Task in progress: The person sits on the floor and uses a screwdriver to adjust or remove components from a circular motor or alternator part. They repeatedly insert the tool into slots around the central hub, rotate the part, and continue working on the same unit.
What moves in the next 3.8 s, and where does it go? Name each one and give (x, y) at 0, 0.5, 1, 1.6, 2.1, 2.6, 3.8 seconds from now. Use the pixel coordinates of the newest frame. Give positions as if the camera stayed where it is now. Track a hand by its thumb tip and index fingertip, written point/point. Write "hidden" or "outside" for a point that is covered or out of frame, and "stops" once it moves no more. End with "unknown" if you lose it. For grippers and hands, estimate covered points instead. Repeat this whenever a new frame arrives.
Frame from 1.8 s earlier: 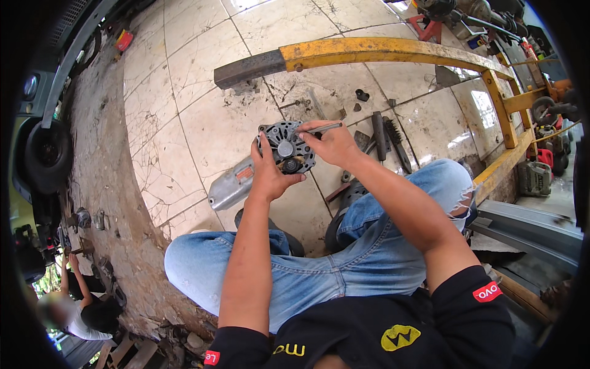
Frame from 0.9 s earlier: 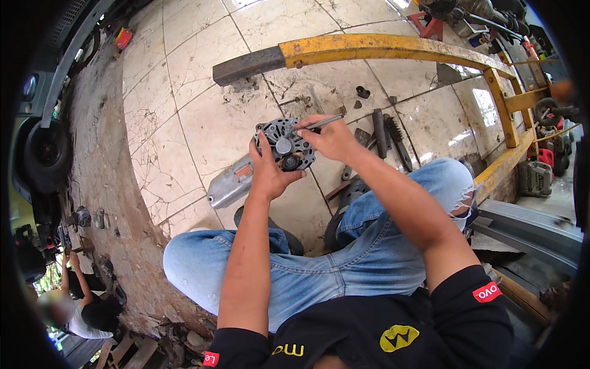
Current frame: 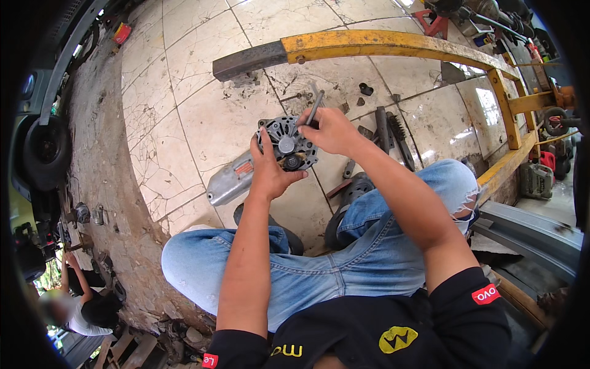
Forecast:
thin metal screwdriver rod: (313, 112) (313, 89) (281, 113) (289, 107) (318, 86) (349, 136) (360, 140)
reddish-brown sandpaper strip: (339, 188) (339, 188) (339, 188) (339, 188) (339, 188) (339, 188) (332, 165)
right hand: (305, 126)/(303, 122) (303, 108)/(303, 105) (294, 122)/(293, 117) (296, 123)/(294, 118) (310, 100)/(311, 95) (352, 148)/(355, 139) (334, 166)/(336, 164)

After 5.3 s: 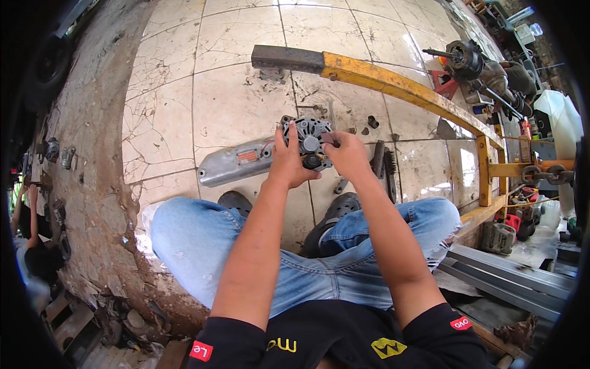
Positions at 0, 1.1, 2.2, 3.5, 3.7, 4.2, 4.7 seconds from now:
reddish-brown sandpaper strip: (330, 139) (321, 144) (322, 149) (321, 147) (328, 143) stops
left hand: (316, 176)/(289, 121) (318, 173)/(291, 124) (292, 125)/(287, 123) stops
right hand: (325, 145)/(327, 138) (308, 155)/(320, 134) (315, 161)/(319, 143) (315, 158)/(321, 145) (327, 157)/(328, 146) (321, 158)/(320, 141) (320, 157)/(316, 140)

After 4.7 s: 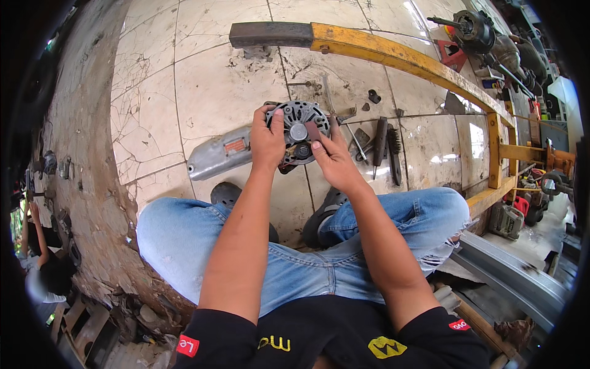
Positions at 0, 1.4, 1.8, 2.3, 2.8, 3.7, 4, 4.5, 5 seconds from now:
round silver alternator: (299, 132) (301, 132) (294, 131) (272, 136) (277, 134) (295, 131) (298, 133) stops
reddish-brown sandpaper strip: (313, 132) (316, 135) (352, 119) (325, 121) (325, 129) (306, 126) (310, 126) (310, 125) (313, 130)
left hand: (279, 109)/(273, 109) (280, 109)/(274, 108) (269, 111)/(266, 108) (244, 113)/(246, 113) (254, 111)/(255, 112) (272, 112)/(269, 111) (277, 114)/(272, 113) stops
right hand: (312, 142)/(307, 123) (316, 142)/(313, 126) (351, 126)/(339, 123) (333, 123)/(322, 123) (318, 134)/(321, 128) (301, 135)/(304, 128) (308, 133)/(308, 128) (310, 136)/(311, 133) (316, 145)/(314, 123)

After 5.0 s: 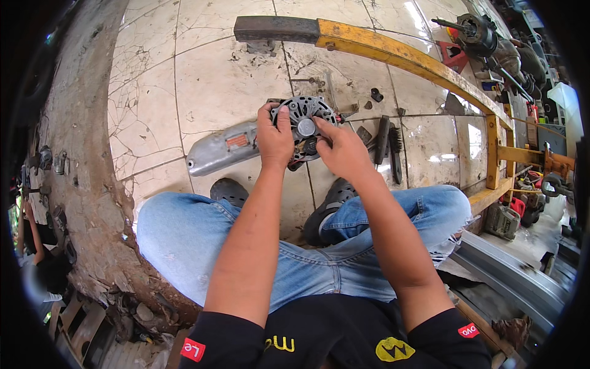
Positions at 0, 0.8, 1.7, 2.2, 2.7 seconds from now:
reddish-brown sandpaper strip: (318, 126) (317, 132) (314, 143) (326, 141) (316, 135)
right hand: (321, 142)/(319, 119) (316, 147)/(315, 124) (312, 153)/(314, 128) (324, 153)/(323, 131) (315, 145)/(308, 127)

